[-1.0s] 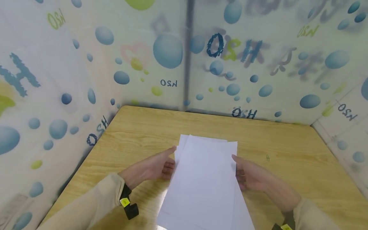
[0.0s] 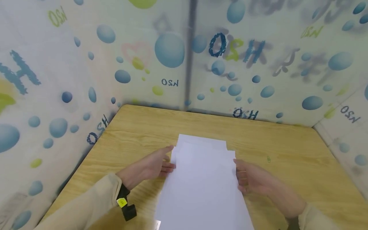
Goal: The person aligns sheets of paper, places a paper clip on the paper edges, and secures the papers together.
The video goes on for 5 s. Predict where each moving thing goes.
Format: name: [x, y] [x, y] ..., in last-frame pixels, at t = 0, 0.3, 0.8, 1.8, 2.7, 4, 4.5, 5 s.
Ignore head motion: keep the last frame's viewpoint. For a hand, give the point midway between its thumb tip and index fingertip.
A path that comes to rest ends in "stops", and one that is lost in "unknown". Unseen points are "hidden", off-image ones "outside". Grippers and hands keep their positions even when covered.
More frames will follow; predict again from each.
stack of white paper sheets: [204, 183] [203, 184] [204, 184] [199, 177] [200, 169] [216, 104] [215, 108] [214, 110]
left hand: [169, 154] [174, 157] [178, 156] [175, 159] [173, 148] [178, 116] [183, 116] [183, 116]
right hand: [230, 165] [225, 166] [223, 167] [225, 170] [220, 160] [241, 128] [238, 126] [237, 127]

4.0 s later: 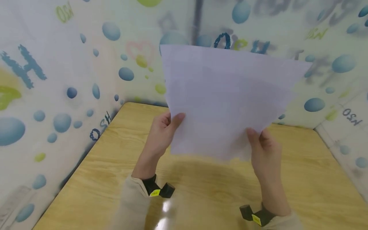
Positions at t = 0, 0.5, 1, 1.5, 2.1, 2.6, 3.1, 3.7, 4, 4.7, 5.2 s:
stack of white paper sheets: [221, 103] [219, 108] [218, 109] [216, 112] [222, 108] [221, 113] [221, 114] [218, 119] [218, 119] [217, 122] [217, 123]
left hand: [182, 114] [187, 114] [187, 114] [187, 116] [190, 115] stops
right hand: [245, 127] [242, 126] [240, 127] [237, 127] [242, 125] [240, 127] [240, 127] stops

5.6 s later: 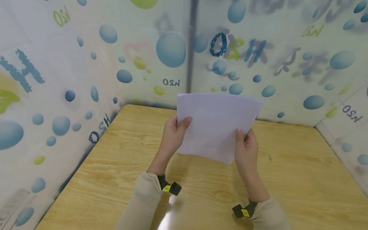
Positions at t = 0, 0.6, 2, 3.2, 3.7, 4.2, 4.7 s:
right hand: [236, 127] [239, 127] [242, 125] stops

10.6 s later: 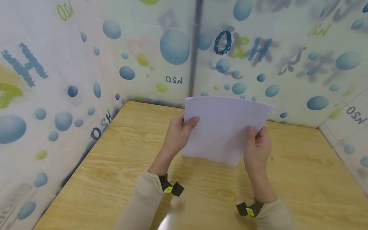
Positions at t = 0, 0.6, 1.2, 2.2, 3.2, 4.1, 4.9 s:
stack of white paper sheets: [220, 130] [220, 129] [221, 142] [213, 162] [210, 171] [211, 177] [210, 178]
left hand: [196, 114] [196, 115] [196, 117] [193, 135] [187, 140] [190, 143] [190, 146]
right hand: [247, 124] [247, 124] [250, 125] [233, 138] [228, 146] [230, 149] [228, 149]

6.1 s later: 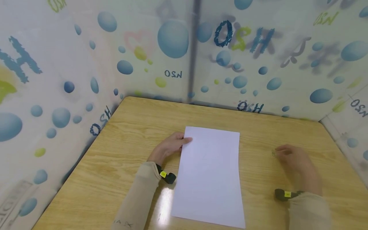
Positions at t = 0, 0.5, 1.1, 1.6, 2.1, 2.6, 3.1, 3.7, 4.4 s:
small green paper clip: [273, 153] [273, 153] hidden hidden [272, 149] [269, 145] [261, 140] [244, 134] [213, 122]
right hand: [274, 152] [270, 151] [271, 153] [273, 150] [272, 146] [268, 142] [261, 137] [244, 132] [212, 120]

